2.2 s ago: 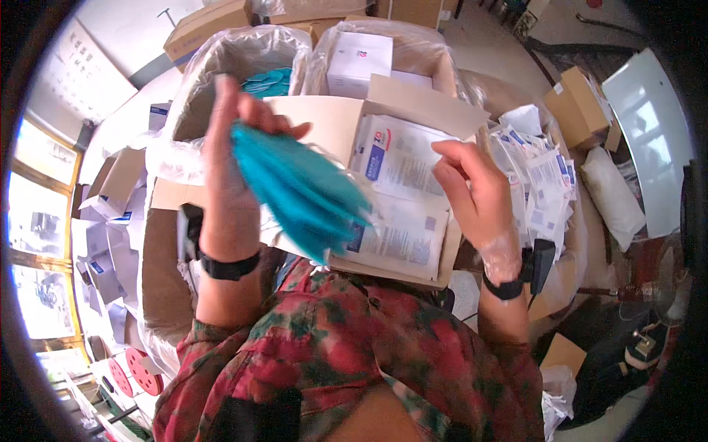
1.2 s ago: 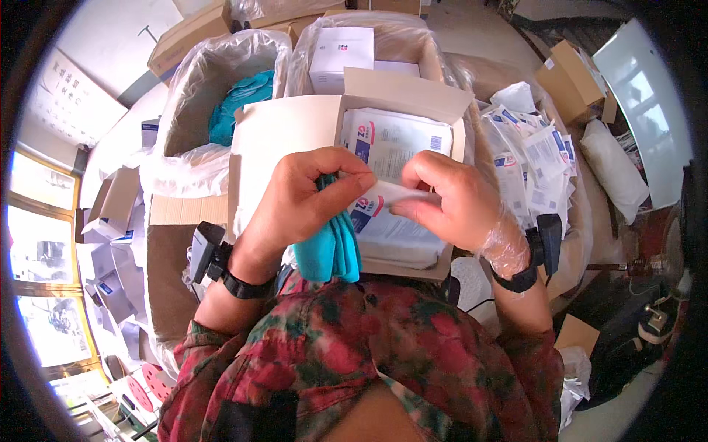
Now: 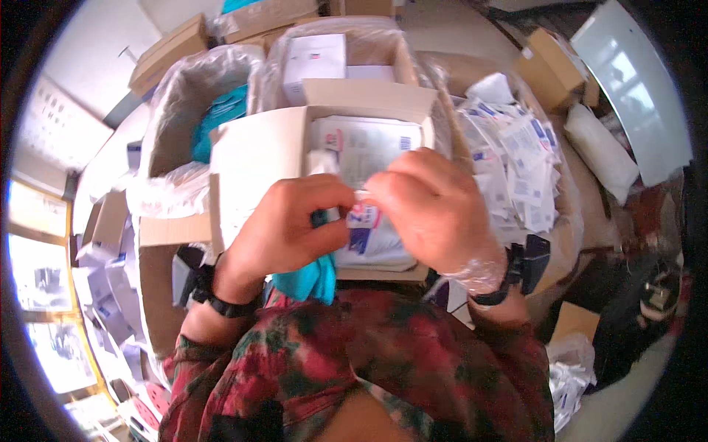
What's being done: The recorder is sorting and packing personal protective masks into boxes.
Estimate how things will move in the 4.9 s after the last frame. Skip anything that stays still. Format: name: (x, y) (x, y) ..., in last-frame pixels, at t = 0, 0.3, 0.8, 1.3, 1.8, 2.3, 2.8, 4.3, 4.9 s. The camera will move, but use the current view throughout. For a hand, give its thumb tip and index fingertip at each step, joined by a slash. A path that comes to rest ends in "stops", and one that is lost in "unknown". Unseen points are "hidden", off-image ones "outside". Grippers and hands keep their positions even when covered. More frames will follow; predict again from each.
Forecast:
stack of teal masks with white straps: (308, 265) (319, 253) (284, 196) (290, 204) (298, 212) (257, 149) (320, 226) (322, 181) (245, 104)
white printed mask pouch: (371, 227) (368, 230) (533, 154) (518, 173) stops
single teal folded mask: hidden hidden (328, 144) (352, 159) (293, 176) hidden hidden hidden hidden
left hand: (337, 230)/(351, 206) (331, 215)/(335, 202) (281, 125)/(288, 122) (298, 130)/(298, 122) (268, 133)/(263, 97) (227, 106)/(227, 86) (288, 120)/(309, 109) (333, 255)/(361, 196) (221, 143)/(275, 140)
right hand: (384, 207)/(389, 198) (394, 208)/(402, 198) (567, 130)/(567, 133) (464, 142)/(475, 116) (325, 204)/(340, 189) (291, 207)/(301, 149) (349, 261)/(348, 162) (358, 193)/(331, 103) (341, 218)/(330, 201)

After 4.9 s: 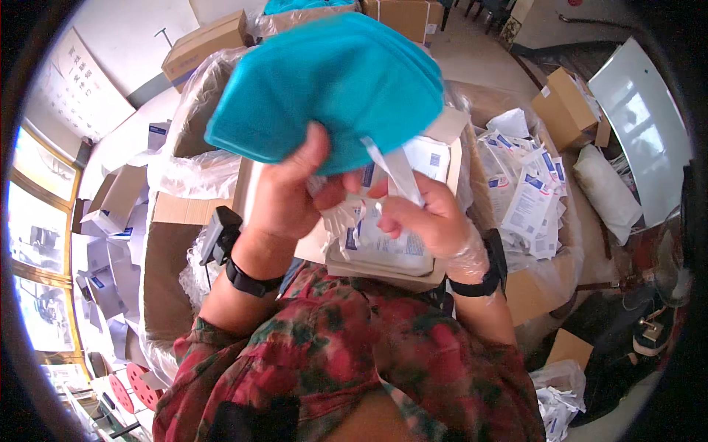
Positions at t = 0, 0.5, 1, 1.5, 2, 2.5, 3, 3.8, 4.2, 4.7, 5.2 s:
stack of teal masks with white straps: (326, 94) (253, 104) (355, 306) (383, 283) (384, 295) (370, 299) (359, 299) (342, 279) (355, 294) stops
left hand: (306, 120)/(348, 131) (210, 148)/(311, 110) (317, 262)/(354, 238) (338, 273)/(353, 249) (339, 281)/(352, 261) (326, 289)/(349, 259) (315, 294)/(342, 248) (304, 261)/(334, 240) (316, 274)/(351, 261) (318, 278)/(353, 264) (324, 270)/(351, 255)
right hand: (389, 211)/(378, 196) (385, 234)/(374, 232) (398, 231)/(388, 217) (391, 235)/(382, 218) (405, 245)/(403, 237) (421, 265)/(428, 255) (436, 302)/(450, 289) (409, 212)/(400, 211) (372, 249)/(358, 227) (368, 257)/(353, 240) (378, 248)/(370, 233)

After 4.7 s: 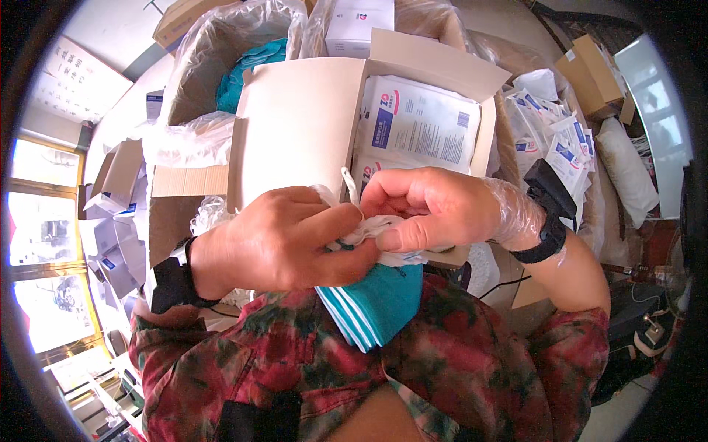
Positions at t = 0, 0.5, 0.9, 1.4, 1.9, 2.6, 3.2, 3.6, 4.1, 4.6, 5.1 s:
stack of teal masks with white straps: (371, 293) (369, 293) (369, 291) (371, 302) (375, 305) (380, 306) (371, 295) (373, 295) (253, 202) (358, 267) (355, 263)
left hand: (323, 264)/(364, 251) (329, 257)/(360, 243) (324, 263)/(359, 242) (324, 273)/(359, 254) (324, 273)/(359, 251) (326, 277)/(359, 252) (327, 263)/(350, 244) (326, 263)/(358, 229) (218, 204)/(228, 175) (313, 250)/(348, 240) (310, 247)/(338, 214)
right hand: (382, 244)/(363, 220) (394, 229)/(384, 211) (404, 229)/(404, 214) (394, 249)/(381, 227) (394, 249)/(378, 230) (397, 250)/(385, 227) (420, 249)/(435, 231) (433, 279)/(449, 261) (582, 250)/(582, 252) (428, 173)/(410, 186) (399, 224)/(408, 212)

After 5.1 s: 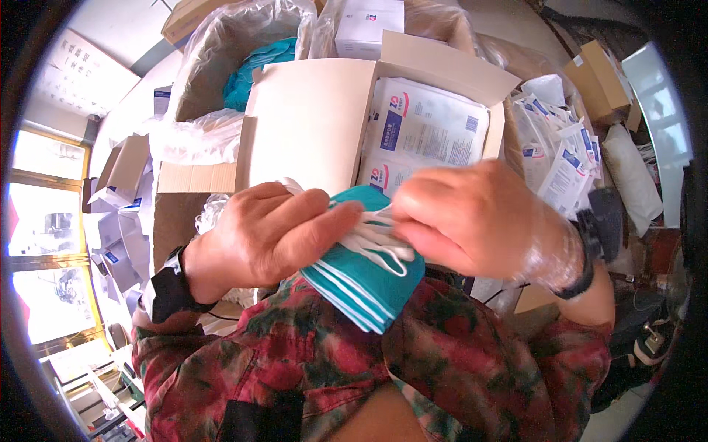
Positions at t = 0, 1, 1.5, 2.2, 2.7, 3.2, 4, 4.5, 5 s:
stack of teal masks with white straps: (363, 265) (364, 262) (373, 273) (330, 246) (339, 266) (370, 298) (366, 284) (287, 80) (288, 31)
left hand: (318, 248)/(348, 216) (324, 254)/(349, 255) (330, 261)/(349, 249) (284, 228)/(299, 200) (293, 251)/(308, 245) (315, 279)/(341, 278) (322, 266)/(340, 251) (208, 103)/(257, 47) (216, 70)/(285, 45)
right hand: (408, 228)/(417, 217) (427, 236)/(409, 235) (405, 277)/(407, 257) (511, 294)/(520, 288) (529, 191)/(517, 209) (378, 217)/(343, 184) (438, 259)/(449, 252) (491, 152)/(471, 174) (367, 191)/(360, 226)

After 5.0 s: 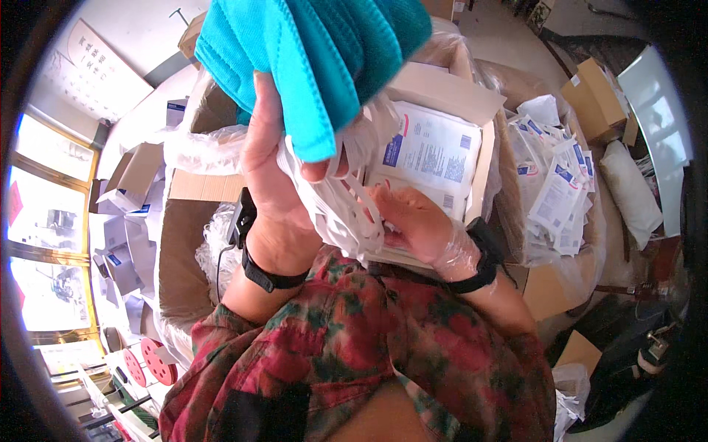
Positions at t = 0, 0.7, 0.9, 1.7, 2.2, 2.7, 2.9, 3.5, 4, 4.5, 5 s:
stack of teal masks with white straps: (310, 55) (267, 65) (302, 106) (320, 220) (254, 91) (396, 94) (363, 67) (312, 60) (317, 65) (336, 72) (212, 68)
left hand: (253, 80)/(311, 67) (226, 84)/(286, 69) (224, 113)/(266, 85) (284, 216)/(293, 182) (238, 105)/(240, 84) (267, 73)/(339, 22) (261, 50)/(327, 27) (249, 48)/(311, 33) (248, 52)/(308, 37) (259, 40)/(317, 19) (183, 86)/(213, 55)
right hand: (369, 195)/(363, 229) (386, 232)/(373, 249) (405, 226)/(394, 243) (507, 291)/(514, 294) (520, 214)/(517, 235) (411, 153)/(380, 183) (375, 180)/(341, 219) (362, 242)/(344, 266) (380, 229)/(336, 261) (356, 258)/(342, 273) (385, 234)/(379, 259)

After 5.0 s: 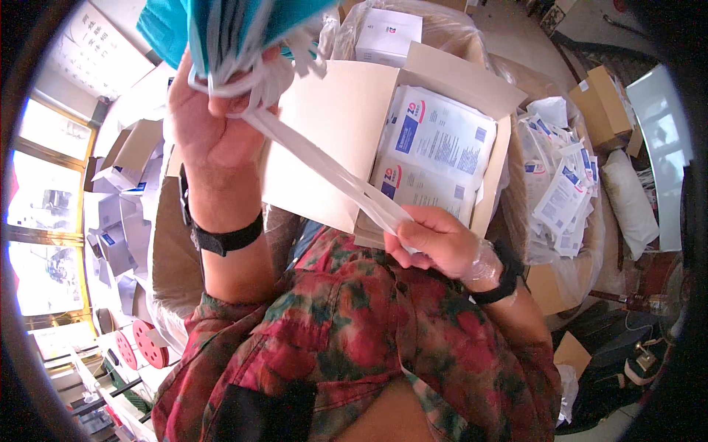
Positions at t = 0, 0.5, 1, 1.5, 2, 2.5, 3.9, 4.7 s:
stack of teal masks with white straps: (232, 31) (379, 266) (328, 185) (298, 178) (365, 264) (375, 261) (293, 147) (379, 194)
left hand: (196, 50)/(233, 18) (336, 249)/(367, 199) (296, 190)/(303, 153) (264, 160)/(256, 133) (331, 234)/(350, 227) (335, 228)/(368, 212) (286, 132)/(277, 109) (333, 156)/(357, 154)
right hand: (403, 223)/(393, 248) (455, 256)/(464, 270) (507, 282)/(506, 305) (536, 246)/(524, 266) (461, 182)/(445, 196) (435, 239)/(436, 227) (495, 301)/(490, 296) (516, 234)/(518, 211)

